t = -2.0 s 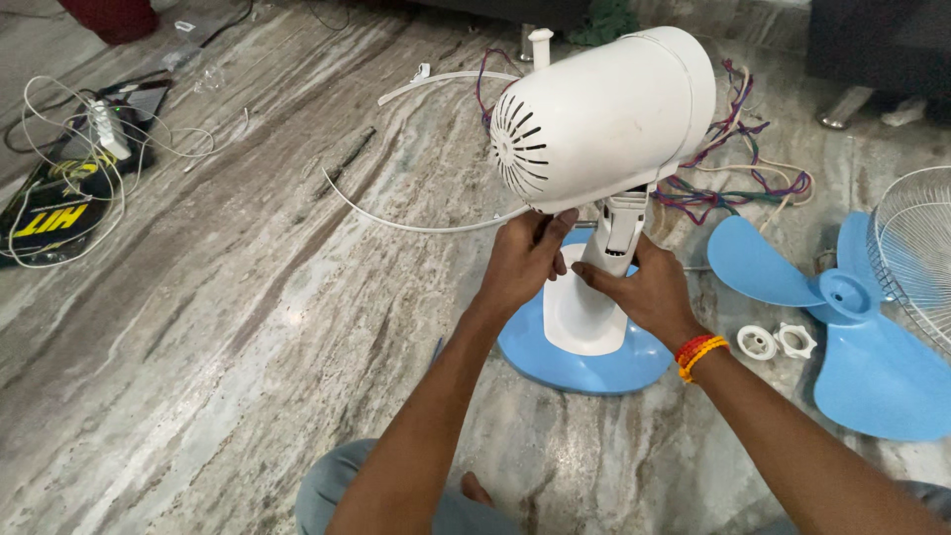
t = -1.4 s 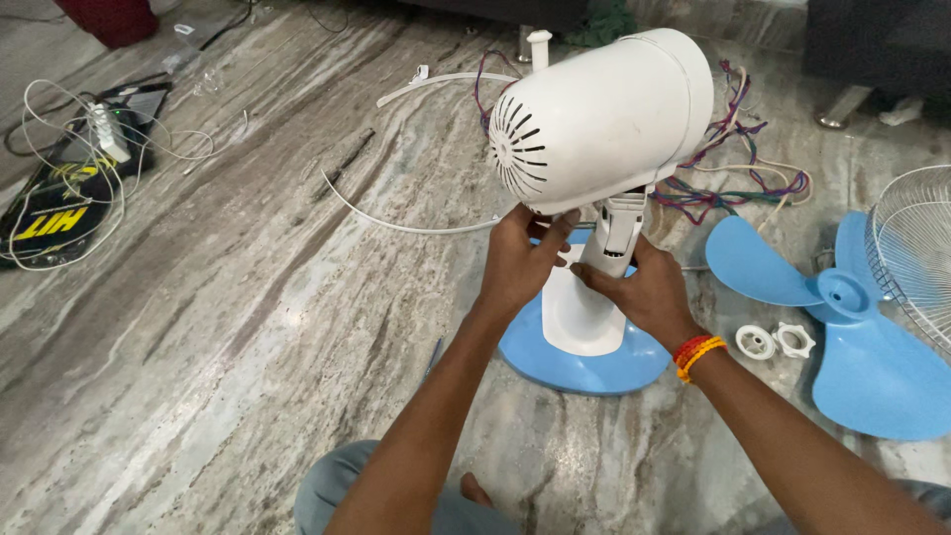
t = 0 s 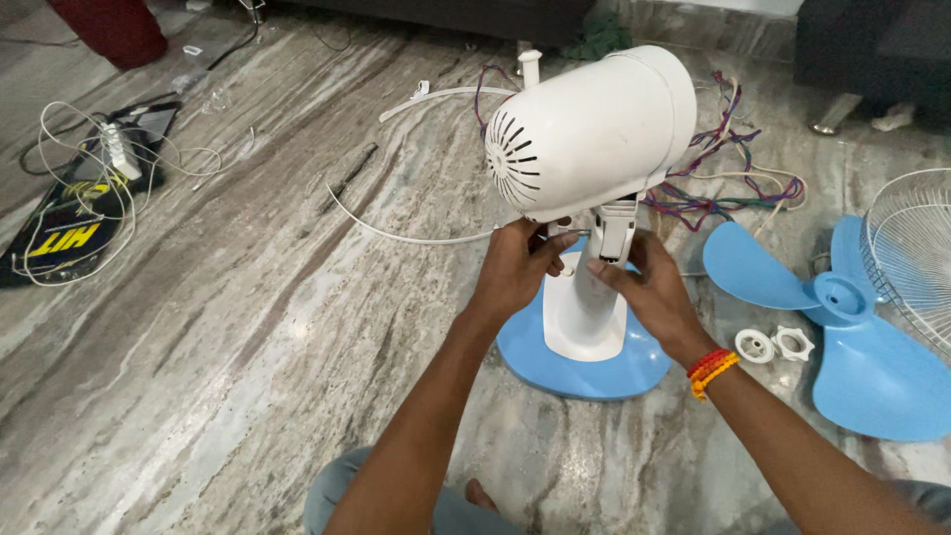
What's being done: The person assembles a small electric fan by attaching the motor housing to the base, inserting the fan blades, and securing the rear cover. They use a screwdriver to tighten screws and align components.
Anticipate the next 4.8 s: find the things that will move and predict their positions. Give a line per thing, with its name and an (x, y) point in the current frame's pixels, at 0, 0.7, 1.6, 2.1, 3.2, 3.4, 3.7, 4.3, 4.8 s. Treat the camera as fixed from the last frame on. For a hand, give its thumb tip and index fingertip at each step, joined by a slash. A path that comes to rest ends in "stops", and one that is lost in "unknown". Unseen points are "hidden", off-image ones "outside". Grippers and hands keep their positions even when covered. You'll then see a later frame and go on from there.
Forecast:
white fan motor housing: (591, 134) (584, 137) (586, 138) (588, 136) (575, 168) (575, 155) (594, 129) (587, 101) (582, 128)
bolt with white knob: (565, 230) (566, 233) (570, 235) (558, 237) (552, 255) (570, 247) (575, 248) (576, 246) (582, 244)
left hand: (574, 237)/(564, 227) (551, 210)/(554, 254) (560, 208)/(554, 248) (575, 247)/(565, 227) (527, 236)/(545, 260) (545, 231)/(567, 251) (549, 237)/(573, 255) (554, 239)/(569, 249) (589, 200)/(590, 212)
right hand: (595, 264)/(614, 231) (591, 223)/(589, 199) (592, 224)/(594, 205) (595, 224)/(594, 203) (615, 189)/(599, 205) (617, 184)/(600, 190) (634, 169)/(609, 177) (646, 156)/(618, 162) (645, 180)/(623, 185)

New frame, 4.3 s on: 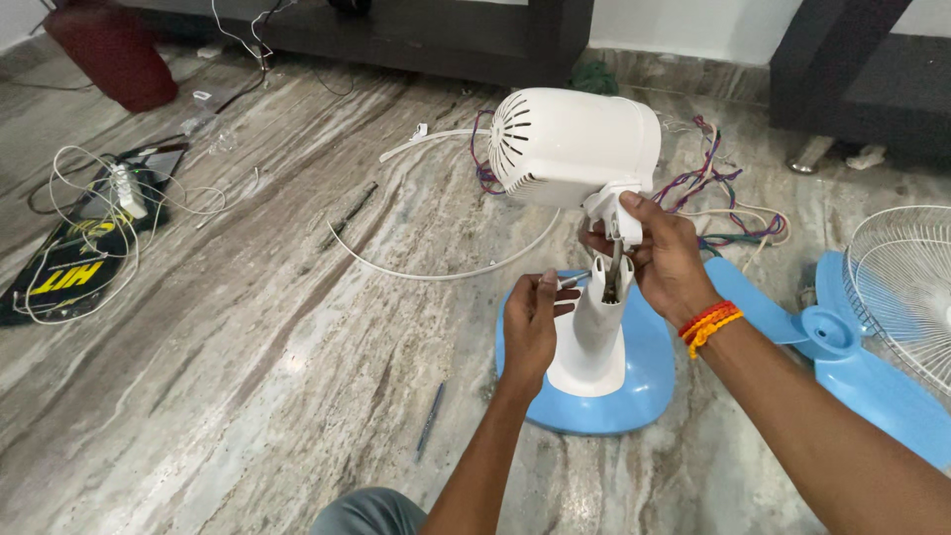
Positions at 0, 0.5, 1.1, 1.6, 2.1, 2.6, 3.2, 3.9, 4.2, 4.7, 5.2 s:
white fan motor housing: (575, 149) (573, 173) (541, 191) (526, 193) (483, 234) (475, 298) (465, 346) (469, 341) (468, 341) (476, 347) (479, 352)
blue fan base with white stand: (590, 354) (590, 354) (590, 354) (610, 374) (690, 378) (781, 314) (747, 321) (726, 313) (718, 311) (681, 295) (665, 289)
bolt with white knob: (569, 281) (574, 279) (581, 277) hidden hidden hidden hidden hidden hidden (513, 414) (515, 429)
left hand: (548, 275)/(562, 284) (579, 239)/(582, 250) (596, 225)/(593, 224) (575, 249)/(574, 225) (521, 269)/(535, 260) (505, 319)/(518, 310) (492, 354)/(510, 344) (500, 355)/(508, 349) (502, 351)/(511, 352) (498, 358)/(503, 363) (501, 384)/(513, 399)
right hand: (632, 198)/(606, 203) (632, 220)/(611, 224) (592, 259)/(611, 215) (578, 324)/(605, 270) (585, 329)/(606, 277) (604, 346)/(598, 302) (588, 374)/(562, 329) (591, 382)/(564, 351) (595, 387)/(568, 357) (600, 400)/(583, 368) (600, 404)/(581, 361)

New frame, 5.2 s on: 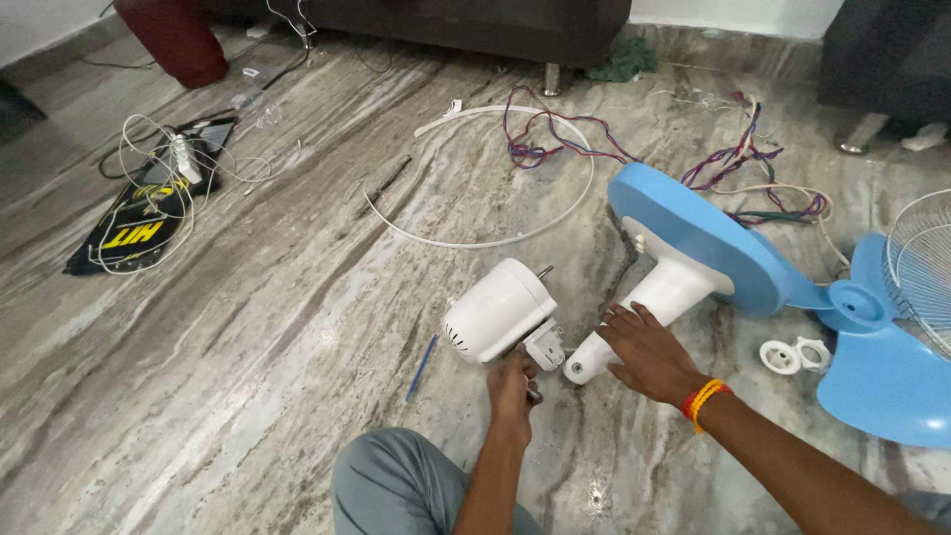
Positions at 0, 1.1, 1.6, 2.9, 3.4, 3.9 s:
white fan motor housing: (499, 311) (520, 276) stops
blue fan base with white stand: (685, 259) (687, 253) (664, 256) (661, 290) (691, 279) (628, 280)
bolt with white knob: (532, 391) (713, 365) (849, 321) stops
left hand: (519, 347)/(531, 362) (614, 338)/(602, 324) (639, 340)/(603, 290) (600, 330)/(596, 273) (673, 273)/(653, 232) (581, 275)/(582, 234)
right hand: (616, 370)/(598, 328) (713, 388)/(708, 379) (725, 389)/(740, 400) (740, 376)/(741, 365) stops

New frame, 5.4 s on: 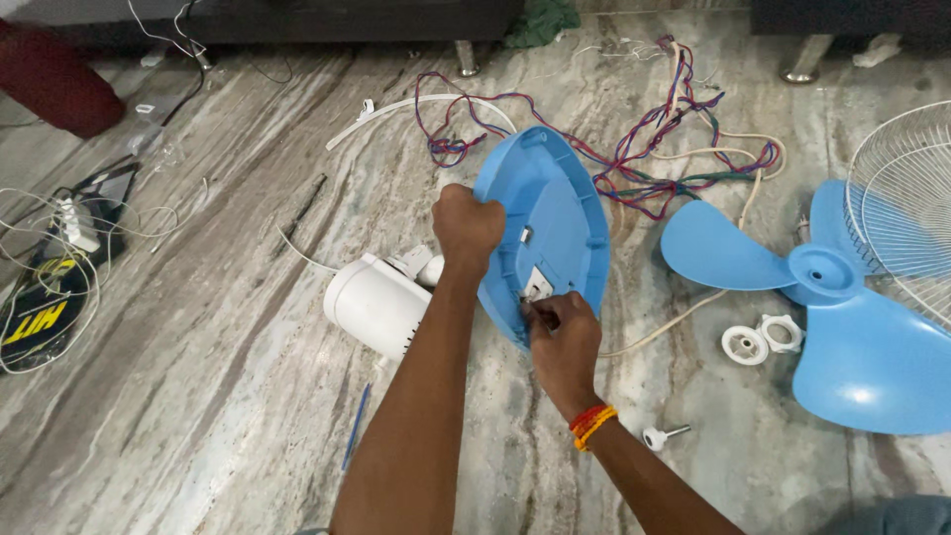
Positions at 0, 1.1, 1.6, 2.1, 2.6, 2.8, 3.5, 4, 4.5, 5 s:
white fan motor housing: (377, 306) (377, 306) (377, 306) (377, 306) (377, 306) (365, 317) (350, 323) (356, 414) (342, 411) (344, 400)
blue fan base with white stand: (541, 238) (539, 239) (540, 239) (540, 246) (520, 276) (496, 273) (469, 251) (547, 283) (488, 298) (488, 298)
beige power cord: (646, 339) (654, 320) (672, 325) (660, 326) (660, 338) stops
left hand: (485, 209)/(476, 210) (487, 210)/(481, 213) (478, 216)/(480, 220) (478, 226)/(480, 229) (437, 208)/(451, 236) (419, 269)/(360, 263) (398, 301)/(304, 304) (392, 393)/(327, 344) (389, 406)/(354, 322) (394, 402)/(364, 319)
right hand: (529, 310)/(536, 312) (557, 313)/(558, 310) (585, 307)/(582, 300) (585, 346)/(575, 333) (481, 350)/(523, 284) (474, 332)/(491, 291) (529, 327)/(543, 310) (655, 318)/(684, 306) (569, 350)/(596, 358) (420, 397)/(448, 368)

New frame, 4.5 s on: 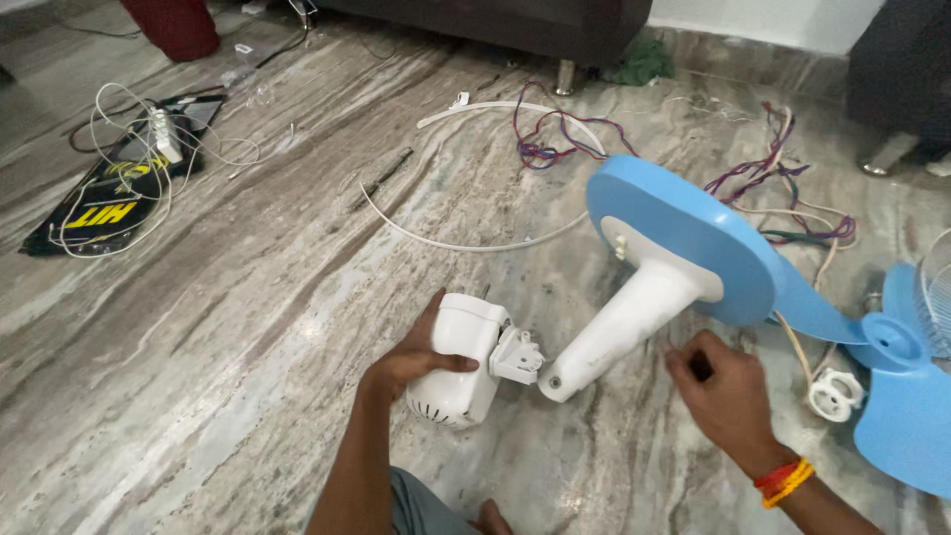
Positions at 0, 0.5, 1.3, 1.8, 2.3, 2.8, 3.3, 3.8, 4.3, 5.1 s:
white fan motor housing: (459, 358) (466, 356) (484, 361) (488, 370) (495, 366) (505, 370) (526, 349) (523, 337) (569, 338) (580, 357)
left hand: (474, 372)/(443, 290) (481, 369)/(452, 289) (500, 382)/(463, 296) (510, 374)/(470, 324) (512, 356)/(492, 333) (479, 346)/(439, 373) (526, 356)/(466, 349) (508, 340)/(468, 343) (532, 357)/(501, 322) (535, 355)/(508, 331)
right hand: (666, 355)/(689, 367) (503, 371)/(523, 354) (514, 398)/(536, 369) (525, 420)/(547, 399) (538, 420)/(558, 379) (538, 420)/(571, 392) (555, 401)/(588, 407) (578, 351)/(607, 380) (623, 306)/(600, 314) (646, 341)/(631, 340)

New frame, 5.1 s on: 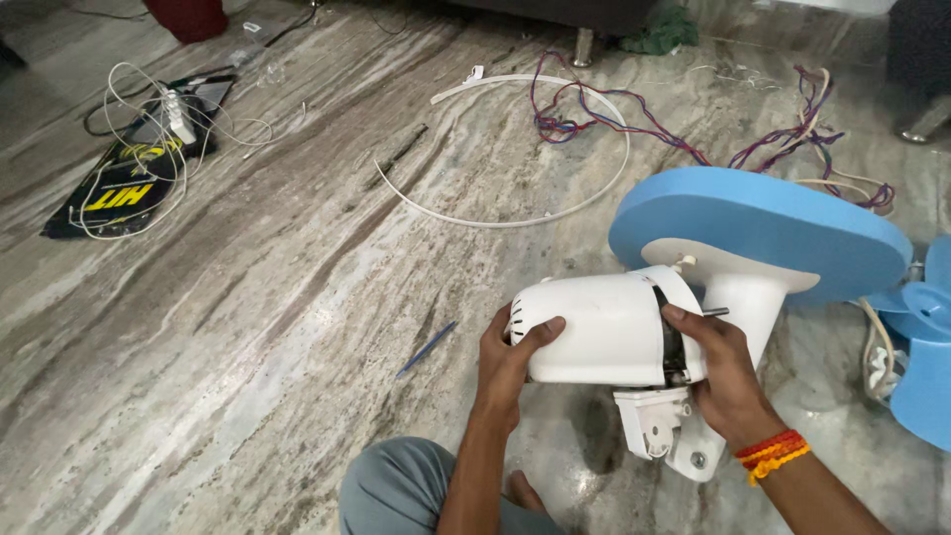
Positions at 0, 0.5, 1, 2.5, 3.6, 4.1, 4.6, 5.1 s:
white fan motor housing: (605, 328) (623, 329) (618, 336) (611, 350) (659, 373) (633, 370) (621, 375) (612, 371)
left hand: (561, 326)/(529, 304) (591, 339)/(549, 298) (580, 334)/(541, 309) (549, 333)/(536, 317) (616, 363)/(585, 317) (576, 343)/(550, 324) (556, 333)/(551, 337) (549, 326)/(527, 348)
right hand: (674, 312)/(657, 312) (696, 309)/(683, 296) (692, 318)/(677, 310) (686, 345)/(687, 329) (742, 376)/(732, 346) (722, 360)/(704, 345) (689, 372)/(691, 355) (672, 363)/(686, 346)

